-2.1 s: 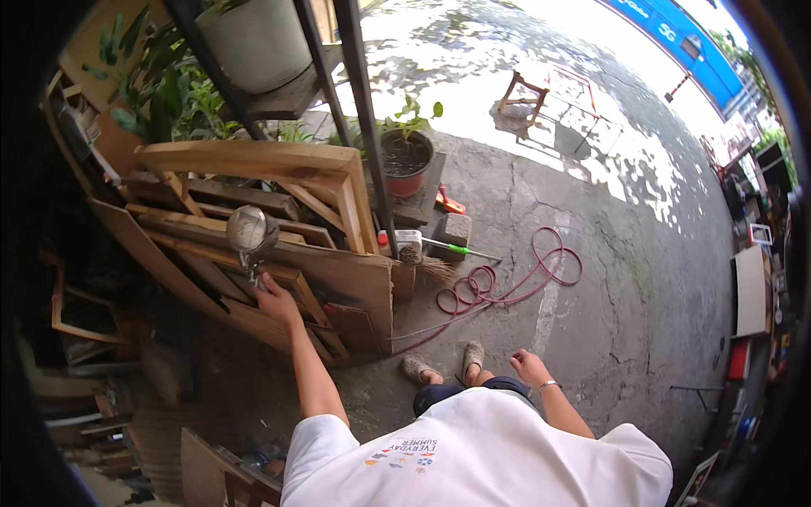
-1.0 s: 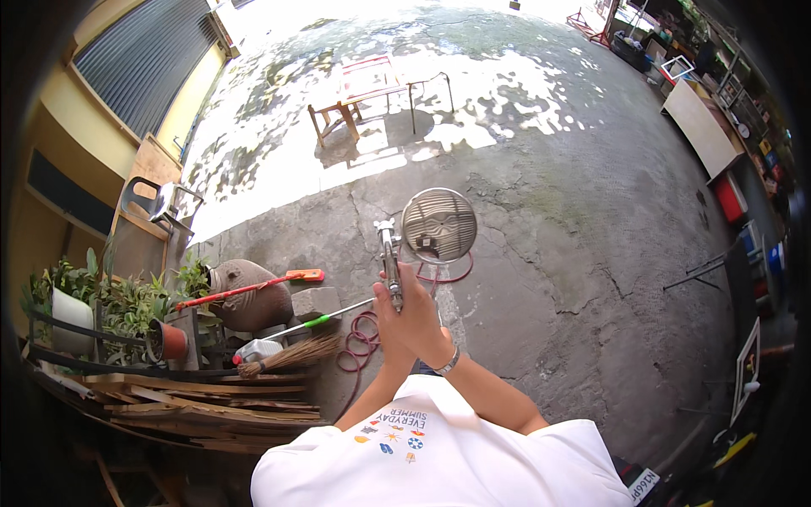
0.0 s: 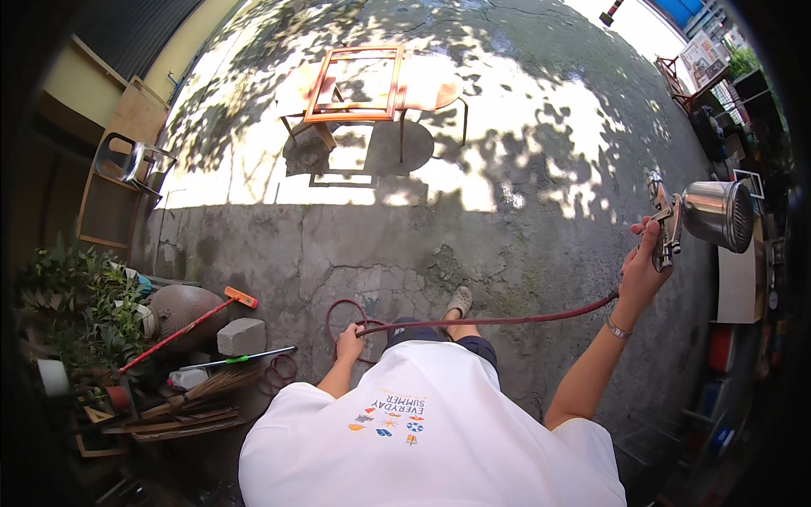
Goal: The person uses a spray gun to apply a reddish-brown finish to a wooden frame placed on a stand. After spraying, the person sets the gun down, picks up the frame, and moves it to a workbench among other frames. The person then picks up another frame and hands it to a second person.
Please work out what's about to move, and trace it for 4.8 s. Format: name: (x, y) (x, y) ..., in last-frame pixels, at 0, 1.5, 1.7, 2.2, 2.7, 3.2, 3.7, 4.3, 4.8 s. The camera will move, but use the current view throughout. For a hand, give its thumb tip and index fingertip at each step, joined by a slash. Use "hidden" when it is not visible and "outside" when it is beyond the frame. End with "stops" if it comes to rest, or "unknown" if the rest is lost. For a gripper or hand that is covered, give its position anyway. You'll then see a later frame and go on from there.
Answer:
metal spray gun with cup: (691, 218) (465, 14) (457, 27) (448, 74) (440, 109) (434, 48) (444, 36) (441, 107) (430, 56)
red air hose: (482, 322) (472, 100) (468, 108) (472, 153) (475, 174) (462, 122) (458, 120) (471, 174) (461, 129)
left hand: (362, 327)/(358, 331) (433, 115)/(426, 131) (427, 121)/(421, 137) (406, 159)/(404, 178) (403, 179)/(406, 199) (418, 134)/(417, 150) (413, 136)/(416, 151) (384, 185)/(390, 201) (396, 153)/(401, 168)
right hand: (652, 226)/(641, 224) (461, 25)/(462, 29) (453, 39)/(455, 43) (452, 87)/(452, 89) (451, 117)/(450, 117) (436, 60)/(435, 63) (441, 46)/(442, 52) (449, 116)/(449, 117) (434, 70)/(436, 75)

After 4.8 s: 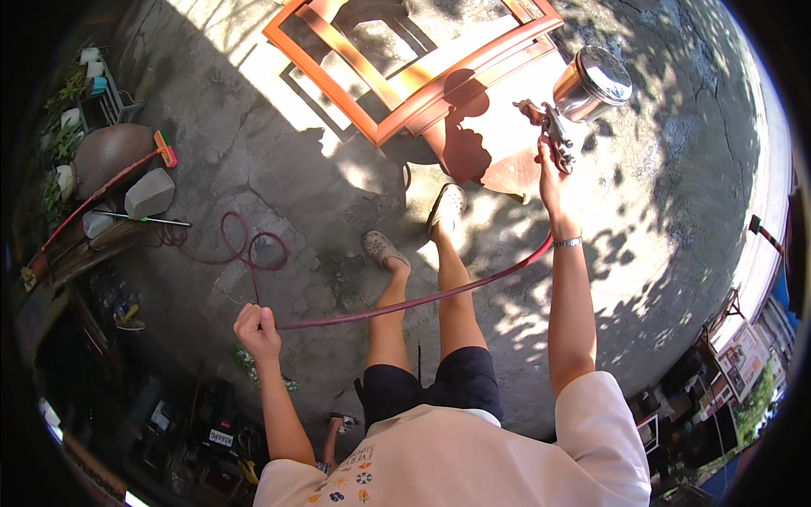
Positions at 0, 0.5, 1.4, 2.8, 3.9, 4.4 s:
metal spray gun with cup: (573, 104) (675, 60) (477, 177) (468, 124) (662, 38) (428, 196)
red air hose: (421, 300) (490, 218) (359, 364) (366, 343) (475, 232) (339, 347)
left hand: (266, 304)/(261, 325) (317, 269)/(302, 293) (225, 306)/(226, 324) (227, 291)/(228, 312) (288, 253)/(278, 277) (217, 270)/(217, 294)
right hand: (540, 139)/(537, 139) (647, 62)/(636, 76) (448, 233)/(459, 234) (444, 191)/(457, 196) (638, 52)/(636, 72) (417, 250)/(427, 246)

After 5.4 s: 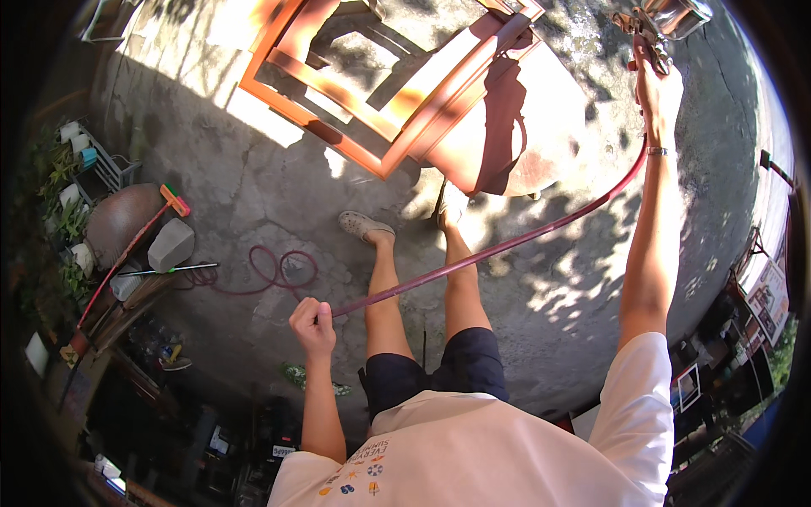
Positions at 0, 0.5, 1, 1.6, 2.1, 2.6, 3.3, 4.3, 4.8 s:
metal spray gun with cup: (659, 25) (432, 198) outside (343, 74) outside outside (353, 31) (328, 70) (281, 208)
red air hose: (494, 251) (351, 372) (314, 237) (260, 285) (278, 209) (293, 170) (253, 264) (246, 284) (174, 264)
left hand: (323, 299)/(316, 318) (221, 310)/(227, 325) (176, 287)/(185, 302) (139, 268)/(150, 288) (137, 243)/(145, 266) (140, 233)/(147, 256) (133, 250)/(141, 271) (145, 249)/(149, 268) (97, 179)/(100, 196)
right hand: (635, 40)/(632, 59) (419, 259)/(426, 252) outside (326, 124)/(331, 121) (382, 3)/(391, 6) outside (331, 76)/(339, 76) (306, 123)/(312, 120) (239, 228)/(251, 226)

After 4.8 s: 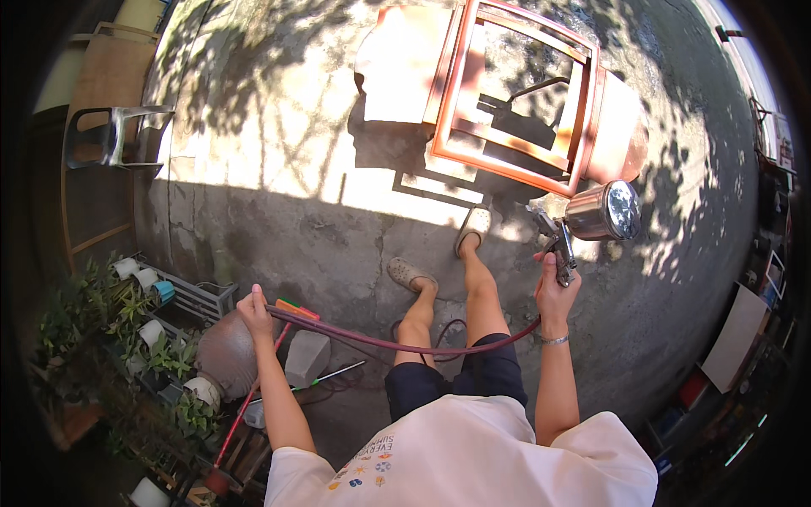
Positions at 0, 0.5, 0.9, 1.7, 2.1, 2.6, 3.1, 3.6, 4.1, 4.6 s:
metal spray gun with cup: (583, 221) (593, 256) (613, 260) outside (533, 4) (512, 139) (508, 33) (530, 3) (508, 206) (571, 336)
red air hose: (405, 347) (395, 323) (393, 312) (492, 170) (483, 215) (436, 319) (467, 247) (470, 210) (354, 327) (344, 272)
left hand: (254, 284)/(261, 306) (286, 211)/(271, 230) (289, 182)/(275, 204) (333, 191)/(329, 219) (310, 218)/(314, 245) (284, 260)/(291, 285) (298, 248)/(302, 273) (292, 237)/(298, 264) (251, 217)/(249, 240) (242, 139)/(226, 159)
right hand: (548, 252)/(541, 254) (562, 269)/(546, 271) (577, 273)/(561, 274) outside (525, 27)/(533, 37) (512, 188)/(517, 186) (506, 66)/(513, 71) (518, 18)/(534, 32) (478, 243)/(482, 248) (546, 324)/(543, 317)

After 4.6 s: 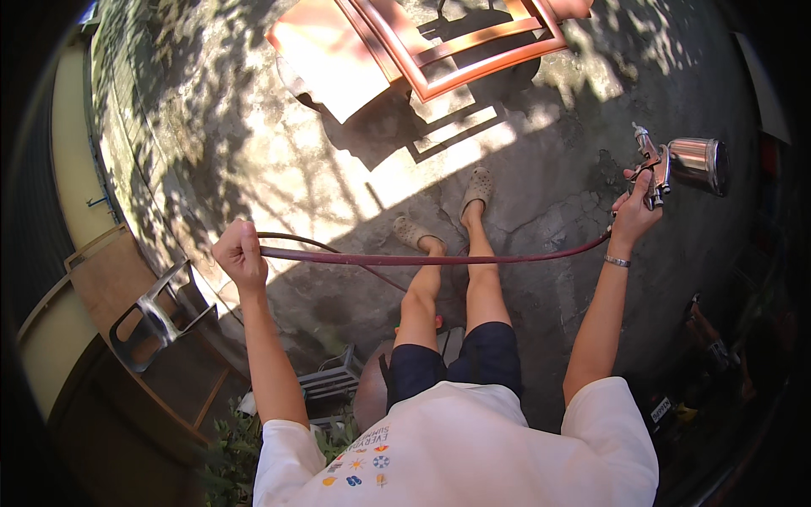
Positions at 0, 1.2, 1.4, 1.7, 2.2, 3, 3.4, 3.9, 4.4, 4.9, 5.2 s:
metal spray gun with cup: (674, 165) (593, 116) (629, 100) (651, 109) (513, 162) (651, 86) (622, 104) (477, 157) (622, 72) (647, 47) (527, 87)
red air hose: (437, 260) (454, 261) (493, 223) (501, 206) (391, 299) (497, 216) (471, 256) (362, 338) (466, 246) (501, 231) (404, 300)
left hand: (245, 222)/(247, 250) (295, 235)/(291, 270) (334, 212)/(324, 249) (346, 200)/(332, 237) (245, 218)/(246, 253) (323, 192)/(311, 229) (299, 200)/(295, 236) (223, 245)/(234, 273) (287, 210)/(284, 243) (310, 192)/(304, 226) (248, 201)/(251, 233)
right hand: (648, 169)/(637, 166) (568, 134)/(563, 139) (607, 108)/(599, 113) (626, 108)/(616, 113) (490, 190)/(490, 194) (626, 91)/(622, 100) (598, 121)/(591, 131) (461, 199)/(469, 203) (599, 91)/(598, 102) (628, 65)/(626, 81) (510, 131)/(518, 141)

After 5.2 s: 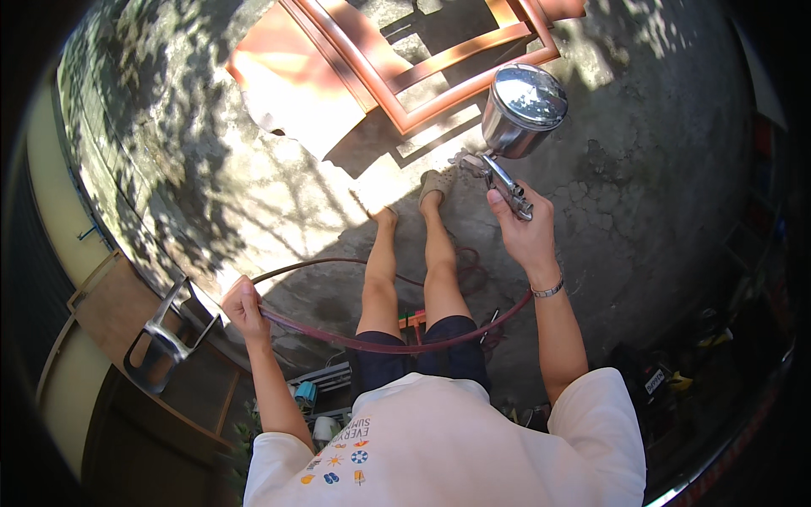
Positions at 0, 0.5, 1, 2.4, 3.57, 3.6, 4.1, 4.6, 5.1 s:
metal spray gun with cup: (512, 137) (539, 139) (709, 119) outside outside outside outside outside outside
red air hose: (399, 349) (416, 317) (487, 228) (324, 211) (287, 237) (284, 235) (353, 131) (380, 83) (280, 210)
left hand: (244, 280)/(253, 304) (273, 279)/(269, 305) (342, 273)/(296, 277) (176, 228)/(174, 265) (160, 240)/(156, 272) (158, 239)/(155, 270) (169, 207)/(168, 242) (200, 169)/(182, 209) (141, 208)/(142, 246)
right hand: (492, 193)/(500, 196) (518, 173)/(517, 180) (682, 114)/(669, 106) outside outside outside outside outside outside

